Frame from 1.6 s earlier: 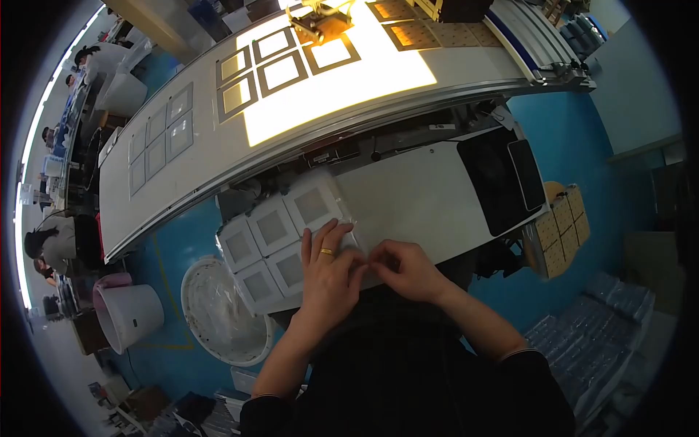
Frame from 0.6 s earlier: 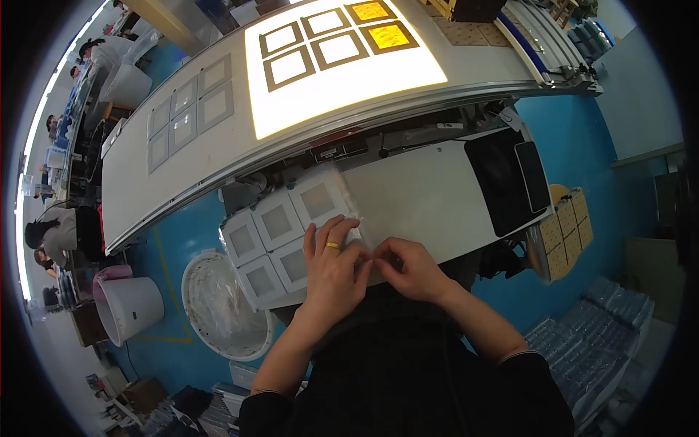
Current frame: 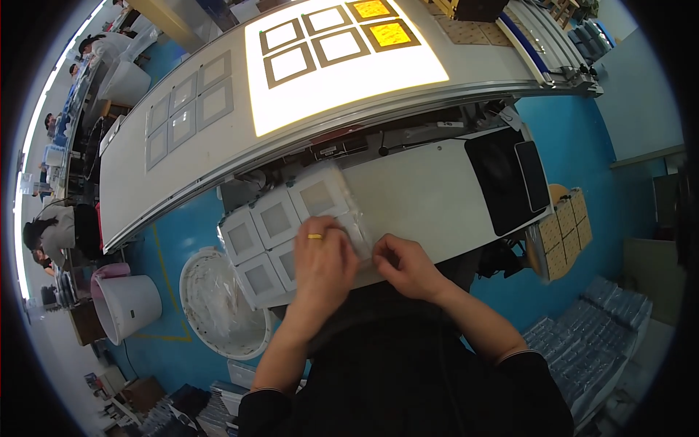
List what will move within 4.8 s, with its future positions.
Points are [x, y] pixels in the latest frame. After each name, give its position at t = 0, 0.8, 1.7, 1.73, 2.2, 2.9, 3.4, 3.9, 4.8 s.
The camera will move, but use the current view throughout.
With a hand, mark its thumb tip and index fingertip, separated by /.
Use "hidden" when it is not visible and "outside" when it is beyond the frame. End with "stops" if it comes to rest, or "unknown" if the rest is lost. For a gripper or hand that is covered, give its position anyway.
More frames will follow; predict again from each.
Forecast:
clear sheet with six grey frames: [293, 238] [296, 236] [310, 233] [311, 234] [309, 239] [294, 263] [56, 307] [102, 191] [126, 164]
clear protective film: [287, 235] [258, 235] [143, 294] [147, 292] [218, 308] stops
left hand: [355, 253]/[350, 244] [269, 202]/[266, 203] [137, 293]/[142, 290] [148, 291]/[153, 290] [250, 303]/[252, 307] [241, 301]/[259, 282] [62, 297]/[67, 277] [85, 221]/[85, 208] [132, 209]/[118, 216]
right hand: [380, 261]/[381, 258] [375, 253]/[381, 260] [388, 249]/[397, 258] [387, 249]/[396, 259] [378, 245]/[378, 259] [396, 282]/[399, 291] [429, 194]/[435, 201] [422, 199]/[427, 203] [420, 207]/[425, 209]

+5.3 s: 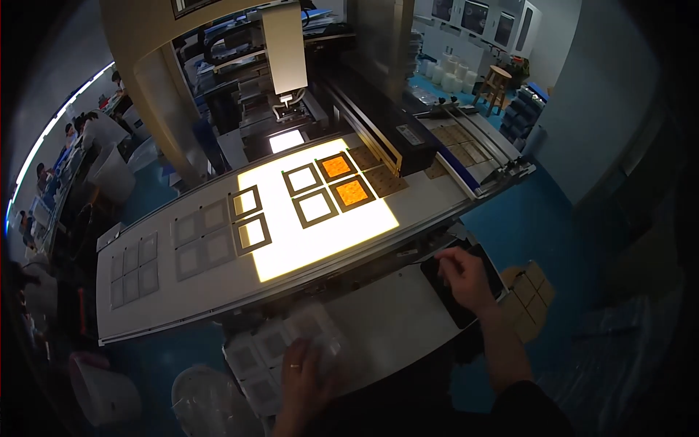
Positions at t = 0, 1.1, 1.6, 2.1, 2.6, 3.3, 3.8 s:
left hand: [337, 374]/[322, 351] [359, 374]/[333, 340] [359, 373]/[347, 344] [360, 374]/[361, 361] [361, 368]/[357, 360] [354, 372]/[350, 364] [353, 372]/[350, 367]
right hand: [447, 260]/[440, 260] [370, 322]/[372, 323] [370, 318]/[369, 320] [368, 318]/[369, 319] [368, 317]/[368, 320] [376, 343]/[370, 338] [369, 359]/[364, 352]

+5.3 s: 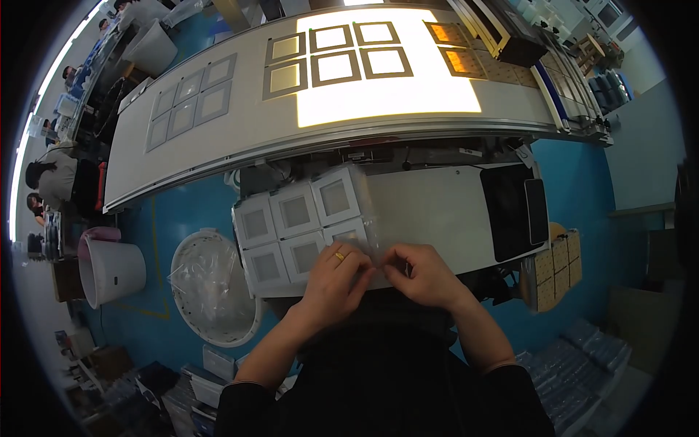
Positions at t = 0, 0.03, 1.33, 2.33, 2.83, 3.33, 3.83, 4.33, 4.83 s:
clear sheet with six grey frames: [303, 233] [303, 232] [305, 233] [309, 231] [301, 231] [316, 229] [315, 231] [315, 237] [292, 235]
clear protective film: [303, 232] [303, 231] [307, 230] [284, 222] [162, 260] [206, 276] [202, 288] [197, 283] [197, 283]
left hand: [371, 271]/[370, 268] [372, 271]/[370, 268] [377, 271]/[375, 266] [291, 186]/[283, 189] [143, 270]/[145, 275] [188, 282]/[191, 282] [226, 275]/[231, 284] [242, 273]/[269, 263] [234, 269]/[244, 258]
right hand: [390, 273]/[388, 267] [392, 267]/[391, 262] [390, 269]/[389, 267] [383, 256]/[391, 270] [382, 257]/[390, 271] [395, 256]/[401, 268] [400, 244]/[380, 238] [403, 252]/[384, 246] [614, 99]/[610, 102]

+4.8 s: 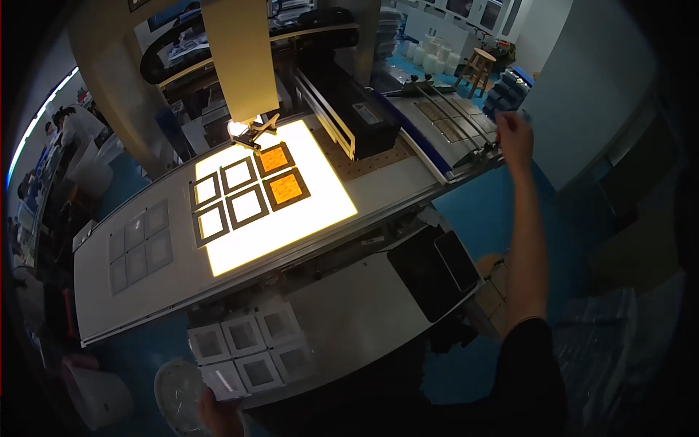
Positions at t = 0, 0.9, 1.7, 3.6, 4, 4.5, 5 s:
clear sheet with six grey frames: [251, 352] [259, 343] [275, 354] hidden [62, 303] [86, 286] [90, 288]
sheet with six brown panels: [452, 120] [497, 100] [524, 284] [478, 318] stops
right hand: [497, 118]/[496, 122] [521, 108]/[524, 105] [557, 276]/[560, 272] [391, 301]/[392, 298] [371, 315]/[372, 312] stops

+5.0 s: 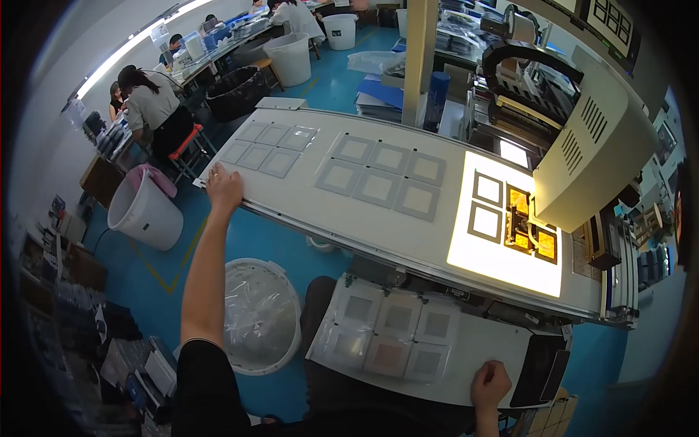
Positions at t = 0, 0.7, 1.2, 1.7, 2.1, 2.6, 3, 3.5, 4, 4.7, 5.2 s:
left hand: [242, 176]/[225, 166] [289, 187]/[260, 175] [285, 211]/[281, 200] [284, 214]/[281, 205] [283, 214]/[280, 205] [281, 213]/[279, 203] [281, 211]/[277, 202] [281, 212]/[279, 201] [280, 212]/[278, 200] [281, 209]/[278, 200] [271, 208]/[271, 198]

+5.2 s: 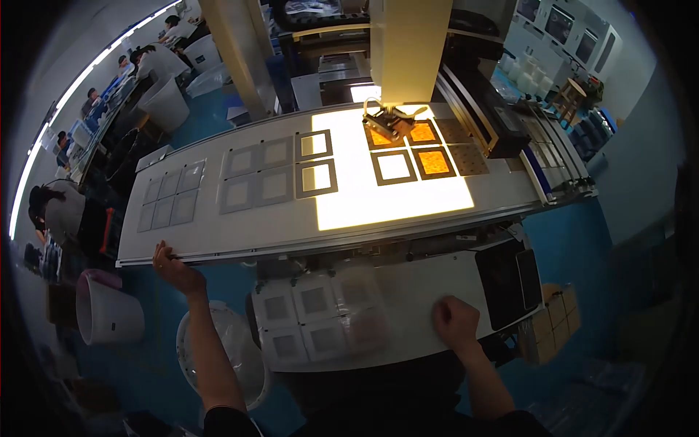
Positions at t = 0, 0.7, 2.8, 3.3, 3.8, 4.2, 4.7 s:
sheet with six brown panels: [543, 142] [543, 142] hidden [625, 261] [548, 336] [547, 333] [551, 338]
left hand: [175, 257]/[173, 247] [175, 254]/[174, 245] [330, 342]/[325, 336] [313, 341]/[313, 331] [310, 344]/[312, 334] [312, 342]/[313, 332] [337, 363]/[337, 332]
right hand: [441, 307]/[443, 305] [571, 190]/[567, 192] unknown

